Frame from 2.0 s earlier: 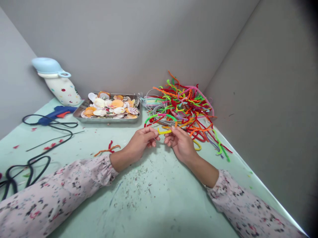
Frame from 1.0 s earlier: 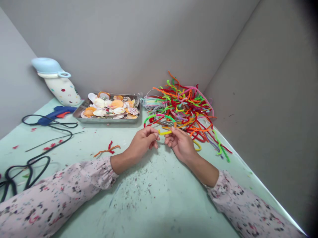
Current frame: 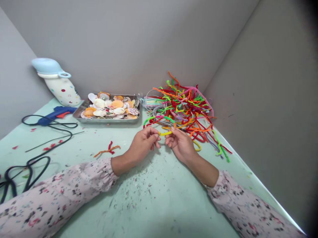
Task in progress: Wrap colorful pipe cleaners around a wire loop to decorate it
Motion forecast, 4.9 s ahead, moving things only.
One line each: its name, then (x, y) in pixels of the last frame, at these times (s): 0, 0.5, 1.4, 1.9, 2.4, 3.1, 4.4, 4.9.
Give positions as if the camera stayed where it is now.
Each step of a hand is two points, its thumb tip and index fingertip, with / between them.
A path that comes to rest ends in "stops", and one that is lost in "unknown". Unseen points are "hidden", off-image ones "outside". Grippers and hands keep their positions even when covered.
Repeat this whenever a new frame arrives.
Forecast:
left hand: (159, 136)/(159, 136) (160, 136)/(161, 134) (158, 136)/(161, 138) (160, 134)/(159, 139) (160, 135)/(159, 141) (161, 137)/(160, 142) stops

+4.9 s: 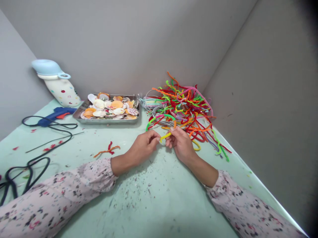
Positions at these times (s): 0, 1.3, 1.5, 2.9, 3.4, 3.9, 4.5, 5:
wire loop wrapped in multicolored pipe cleaners: (161, 115) (162, 115) (162, 115) (159, 114) (159, 115) (158, 116) (167, 103) (164, 103)
left hand: (160, 139)/(161, 142) (159, 139)/(161, 142) (158, 140)/(161, 142) (155, 140)/(156, 141) (157, 139)/(156, 140) (155, 139)/(155, 142) (158, 138)/(158, 137) (159, 135)/(159, 135)

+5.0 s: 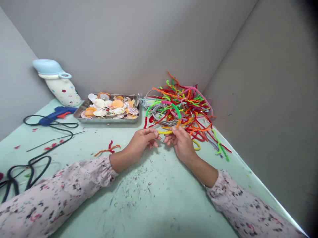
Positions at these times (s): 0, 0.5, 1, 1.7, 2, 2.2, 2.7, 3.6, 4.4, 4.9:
wire loop wrapped in multicolored pipe cleaners: (164, 102) (162, 107) (160, 112) (158, 116) (161, 109) (161, 107) (160, 113) (163, 104) (167, 101) (163, 99)
left hand: (159, 135)/(159, 135) (158, 135)/(158, 133) (159, 134)/(159, 136) (156, 138)/(161, 139) (159, 133)/(161, 136) (158, 131)/(159, 137) (158, 136)/(159, 139) (159, 136)/(162, 136) (152, 124)/(155, 129) (154, 125)/(155, 128)
right hand: (172, 127)/(171, 131) (171, 128)/(171, 132) (171, 127)/(170, 131) (171, 126)/(171, 131) (172, 126)/(172, 130) (172, 127)/(170, 131) (176, 124)/(171, 130) (176, 125)/(171, 131) (181, 123)/(176, 129) (168, 129)/(166, 129)

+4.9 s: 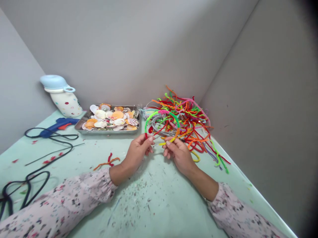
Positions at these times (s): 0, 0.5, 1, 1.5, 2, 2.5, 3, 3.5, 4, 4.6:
wire loop wrapped in multicolored pipe cleaners: (162, 112) (159, 115) (159, 113) (158, 115) (158, 117) (158, 116) (160, 116) (164, 119) (167, 120) (164, 126)
left hand: (153, 137)/(154, 140) (159, 144)/(158, 154) (161, 146)/(158, 155) (162, 147)/(158, 155) (150, 135)/(154, 138) (146, 134)/(148, 134) (146, 133)/(149, 138) (151, 135)/(152, 140) (152, 139)/(153, 143) (152, 140)/(153, 142)
right hand: (168, 142)/(166, 141) (167, 144)/(165, 143) (167, 143)/(165, 144) (170, 140)/(166, 141) (173, 137)/(171, 142) (164, 144)/(165, 145) (166, 147)/(166, 147) (173, 151)/(172, 151) (176, 149)/(176, 149) (198, 134)/(196, 135)

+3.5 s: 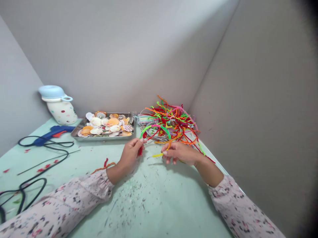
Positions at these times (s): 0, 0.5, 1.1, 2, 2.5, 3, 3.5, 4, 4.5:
wire loop wrapped in multicolored pipe cleaners: (156, 126) (158, 126) (156, 131) (156, 132) (155, 134) stops
red pipe cleaner: hidden hidden hidden hidden (180, 137) (165, 140) (163, 141) (165, 142) (157, 150)
left hand: (144, 139)/(146, 144) (146, 143)/(146, 147) (145, 144)/(147, 147) (146, 145)/(147, 149) (145, 145)/(144, 140) (154, 153)/(157, 156) (153, 152)/(153, 157) (150, 150)/(150, 153) (149, 144)/(149, 146)
right hand: (164, 153)/(164, 153) (167, 152)/(167, 152) (185, 137)/(184, 138) (189, 141)/(190, 141) (180, 134)/(179, 136) (162, 143)/(162, 146) (162, 143)/(161, 145) (164, 143)/(163, 142) (156, 153)/(156, 149)

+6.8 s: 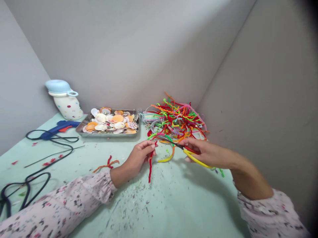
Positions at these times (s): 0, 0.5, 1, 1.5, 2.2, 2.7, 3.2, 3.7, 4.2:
red pipe cleaner: (151, 163) (150, 164) (150, 164) (148, 164) (147, 165) (148, 165) (152, 164) (157, 162) (159, 157)
scissors with yellow and red handles: (188, 151) (176, 153) (174, 153) (174, 154) (174, 155) (185, 152) (194, 154) (197, 170) (197, 170)
left hand: (157, 147)/(156, 147) (157, 148)/(157, 147) (159, 149)/(159, 150) (160, 150)/(159, 152) (159, 151)/(159, 153) (160, 152)/(159, 154) (159, 149)/(158, 150) (158, 146)/(157, 148) (156, 144)/(154, 147)
right hand: (187, 159)/(179, 148) (169, 162)/(170, 150) (167, 160)/(169, 152) (166, 160)/(168, 152) (169, 161)/(173, 159) (180, 158)/(180, 152) (197, 158)/(193, 152) (172, 153)/(171, 154) (159, 163)/(163, 169)

